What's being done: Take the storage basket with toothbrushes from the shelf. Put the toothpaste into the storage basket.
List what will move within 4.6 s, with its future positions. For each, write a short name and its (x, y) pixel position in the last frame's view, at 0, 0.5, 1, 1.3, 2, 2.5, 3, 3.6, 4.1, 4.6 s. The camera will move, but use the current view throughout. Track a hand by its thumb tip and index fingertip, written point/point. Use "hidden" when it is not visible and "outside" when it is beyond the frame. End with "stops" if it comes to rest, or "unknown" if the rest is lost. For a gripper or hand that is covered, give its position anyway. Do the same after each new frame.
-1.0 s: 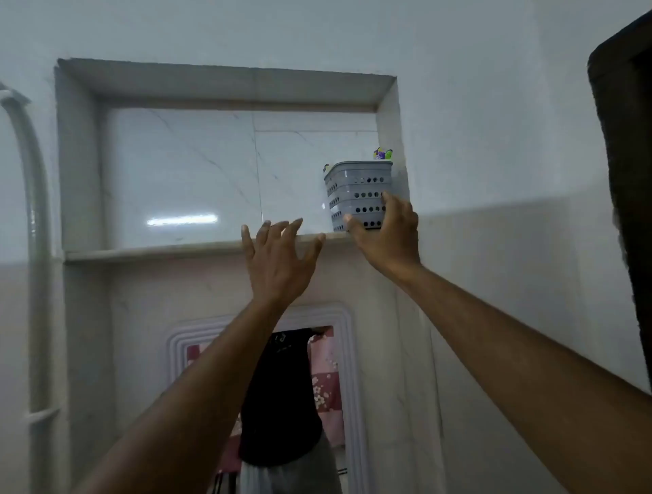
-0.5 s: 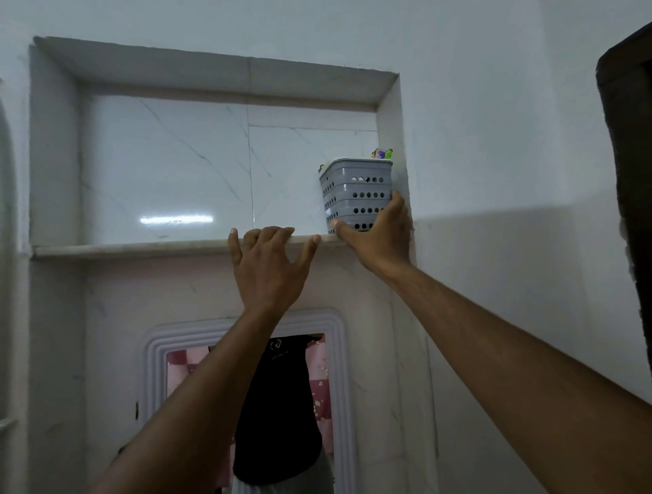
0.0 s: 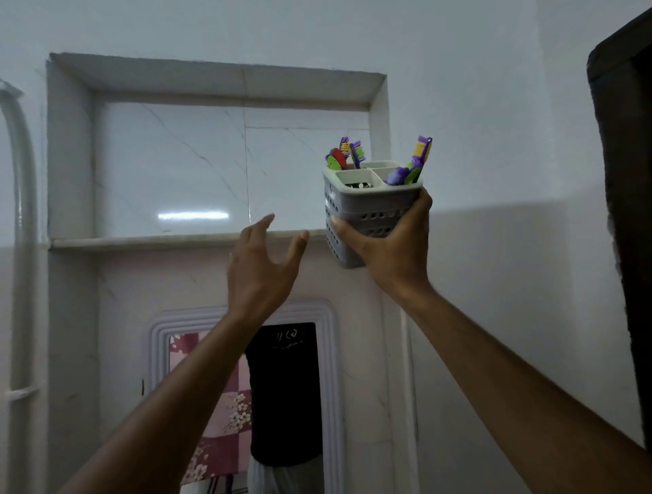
gray perforated toothbrush basket: (371, 212) (370, 447) outside outside outside outside outside outside outside outside
left hand: (303, 232)/(271, 212) (307, 452)/(284, 421) outside outside outside outside outside outside outside outside
right hand: (335, 217)/(403, 184) (337, 467)/(396, 409) outside outside outside outside outside outside outside outside

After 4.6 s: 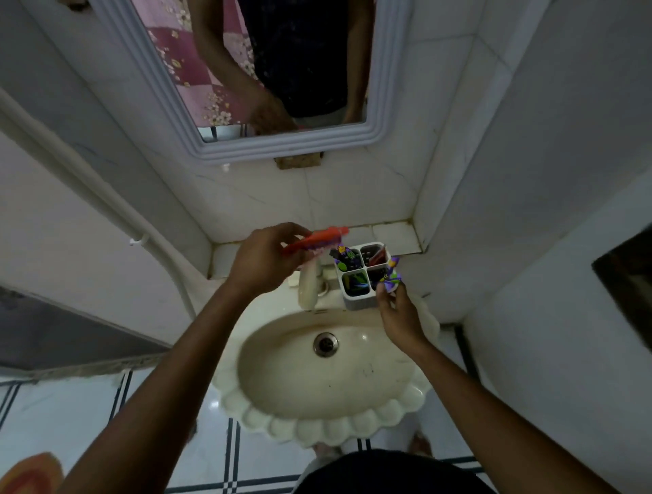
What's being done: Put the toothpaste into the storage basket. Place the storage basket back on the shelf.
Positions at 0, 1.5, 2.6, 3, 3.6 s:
orange-red toothpaste tube with red cap: (315, 241) (356, 276) hidden hidden hidden
right hand: (379, 285)/(379, 280) (341, 294)/(391, 269) unknown

